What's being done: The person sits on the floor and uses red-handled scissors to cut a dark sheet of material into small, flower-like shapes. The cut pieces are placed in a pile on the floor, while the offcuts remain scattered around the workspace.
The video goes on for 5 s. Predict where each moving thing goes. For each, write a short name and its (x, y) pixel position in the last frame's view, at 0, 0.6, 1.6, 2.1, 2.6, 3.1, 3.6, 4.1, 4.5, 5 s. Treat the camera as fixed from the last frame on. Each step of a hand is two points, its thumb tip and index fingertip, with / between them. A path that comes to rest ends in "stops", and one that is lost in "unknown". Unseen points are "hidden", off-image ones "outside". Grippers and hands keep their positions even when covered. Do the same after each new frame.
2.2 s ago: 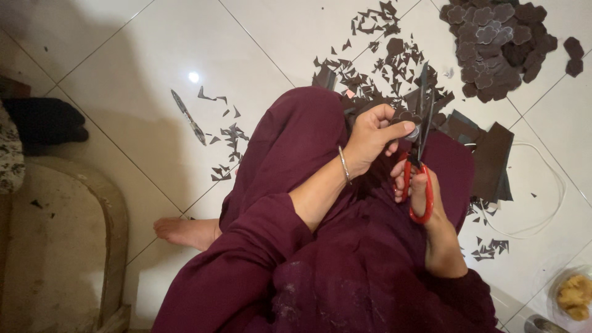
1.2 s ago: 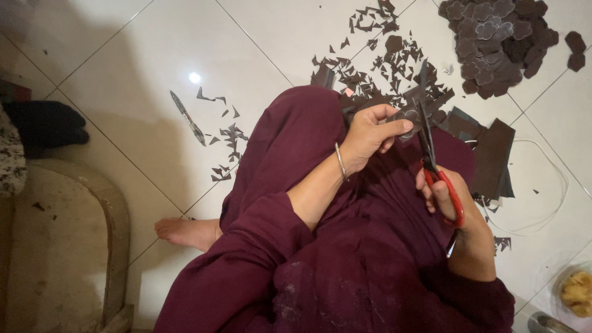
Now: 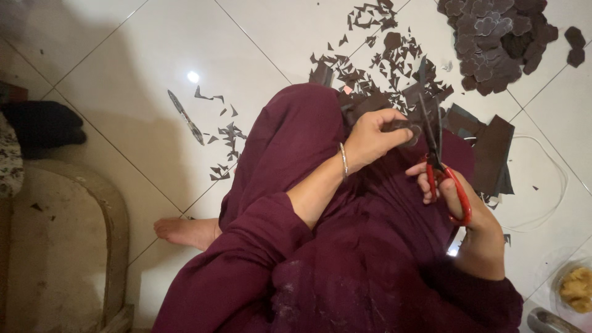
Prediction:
red-handled scissors: (435, 162) (431, 165) (431, 167) (432, 169) (429, 168) (417, 161) (423, 163) (446, 146) (441, 142) (419, 155)
small dark flower-shaped piece: (407, 132) (410, 137) (411, 136) (408, 139) (405, 140) (402, 133) (405, 132) (409, 153) (410, 128) (409, 123)
left hand: (408, 133)/(408, 131) (412, 138)/(414, 138) (413, 134)/(411, 140) (413, 137)/(407, 145) (410, 138)/(403, 146) (409, 130)/(403, 137) (410, 131)/(408, 135) (412, 160)/(415, 159) (411, 135)/(412, 134) (409, 128)/(408, 129)
right hand: (448, 180)/(409, 174) (446, 188)/(412, 179) (450, 190)/(417, 186) (452, 193)/(420, 191) (450, 192)/(416, 188) (432, 183)/(403, 182) (432, 181)/(409, 183) (423, 162)/(426, 160) (425, 155)/(419, 146) (420, 172)/(397, 156)

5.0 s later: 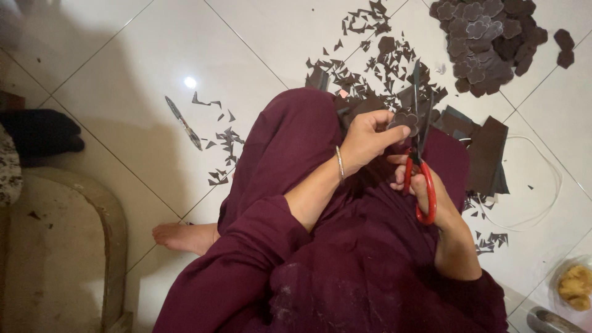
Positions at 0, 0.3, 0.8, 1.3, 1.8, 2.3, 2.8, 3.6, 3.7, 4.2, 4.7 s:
right hand: (417, 174)/(393, 158) (422, 176)/(391, 164) (435, 186)/(405, 182) (428, 182)/(401, 180) (417, 172)/(387, 174) (422, 176)/(392, 177) (436, 179)/(407, 185) (431, 181)/(399, 170) (431, 182)/(399, 171) (435, 184)/(406, 182) (422, 182)/(393, 178)

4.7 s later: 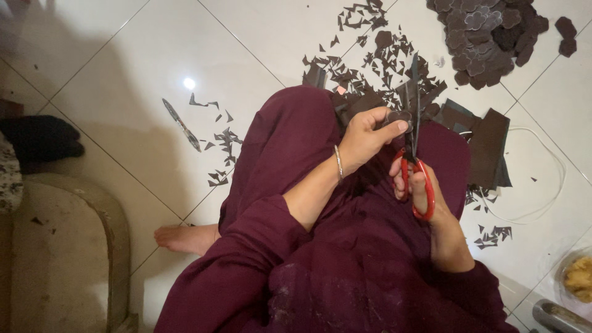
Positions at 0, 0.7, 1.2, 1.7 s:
red-handled scissors: (411, 154) (427, 159) (432, 159) (438, 157)
right hand: (423, 177)/(394, 173) (446, 179)/(420, 183) (454, 180)/(432, 189) (462, 178)/(422, 177)

